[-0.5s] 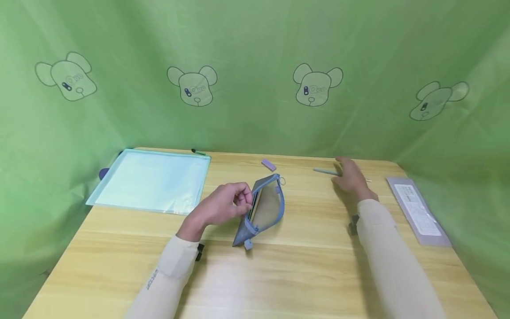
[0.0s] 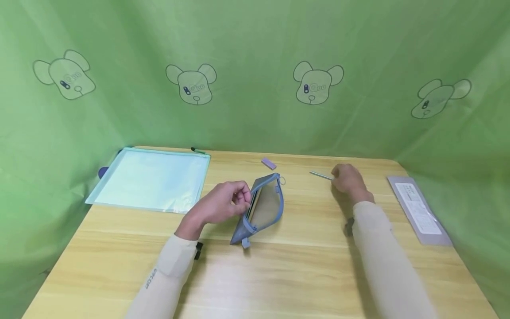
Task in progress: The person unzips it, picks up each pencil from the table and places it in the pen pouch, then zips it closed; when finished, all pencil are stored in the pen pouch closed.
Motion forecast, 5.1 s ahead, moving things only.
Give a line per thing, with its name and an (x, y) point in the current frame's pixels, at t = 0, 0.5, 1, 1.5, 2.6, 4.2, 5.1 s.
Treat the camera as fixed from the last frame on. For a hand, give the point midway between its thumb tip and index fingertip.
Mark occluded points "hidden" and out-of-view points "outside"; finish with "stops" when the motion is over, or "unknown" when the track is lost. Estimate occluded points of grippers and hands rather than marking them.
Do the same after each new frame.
blue mesh pen pouch: (261, 208) (262, 209) (262, 209) (261, 207) (265, 213) (269, 204) (276, 223)
teal pencil: (336, 181) (314, 199) (307, 208) (294, 211) (286, 212) hidden hidden
left hand: (260, 205) (261, 206) (261, 206) (260, 204) (269, 211) (273, 204) (260, 196)
right hand: (343, 177) (322, 191) (313, 200) (304, 204) (292, 199) (297, 182) (285, 206)

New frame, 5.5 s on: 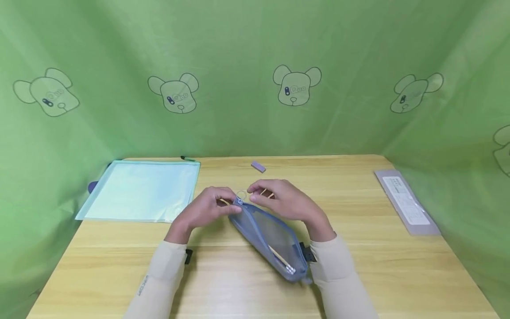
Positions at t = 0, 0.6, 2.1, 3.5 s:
blue mesh pen pouch: (271, 241) (265, 244) (274, 196) (253, 200)
left hand: (253, 208) (255, 203) (259, 203) (229, 197)
right hand: (262, 196) (261, 207) (260, 187) (311, 184)

